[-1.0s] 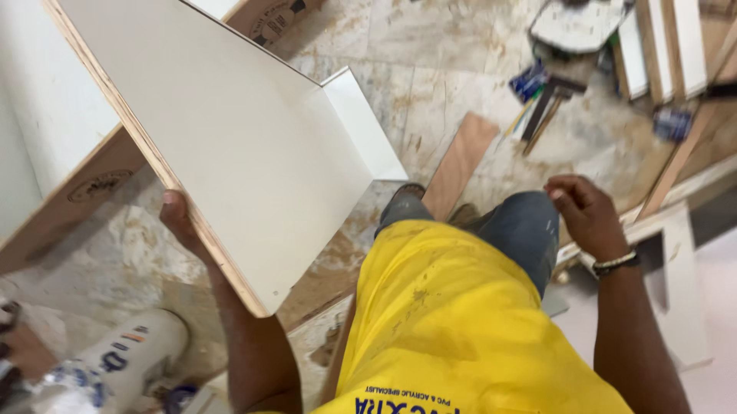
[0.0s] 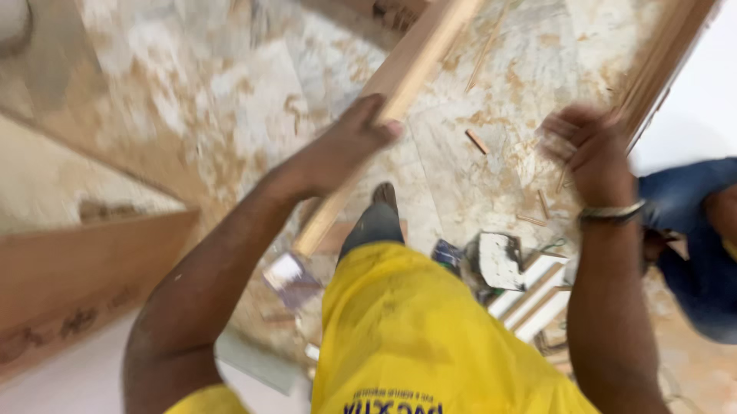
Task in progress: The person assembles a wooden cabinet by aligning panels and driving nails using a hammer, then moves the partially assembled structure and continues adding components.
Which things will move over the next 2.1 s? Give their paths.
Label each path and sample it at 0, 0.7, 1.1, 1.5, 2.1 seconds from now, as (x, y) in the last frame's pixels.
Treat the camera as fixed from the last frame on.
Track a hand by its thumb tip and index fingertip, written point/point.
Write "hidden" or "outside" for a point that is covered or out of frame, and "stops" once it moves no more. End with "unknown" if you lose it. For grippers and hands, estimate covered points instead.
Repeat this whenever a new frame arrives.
plywood panel with white laminated side: (386, 109) (446, 120) (462, 140) (411, 124) (384, 115)
left hand: (395, 121)/(381, 97) (417, 200)/(375, 186) (398, 294)/(403, 277) (380, 261)/(379, 251) (392, 214)/(384, 216)
right hand: (623, 112)/(571, 111) outside (592, 14)/(574, 39) (517, 17)/(501, 30) (538, 69)/(496, 103)

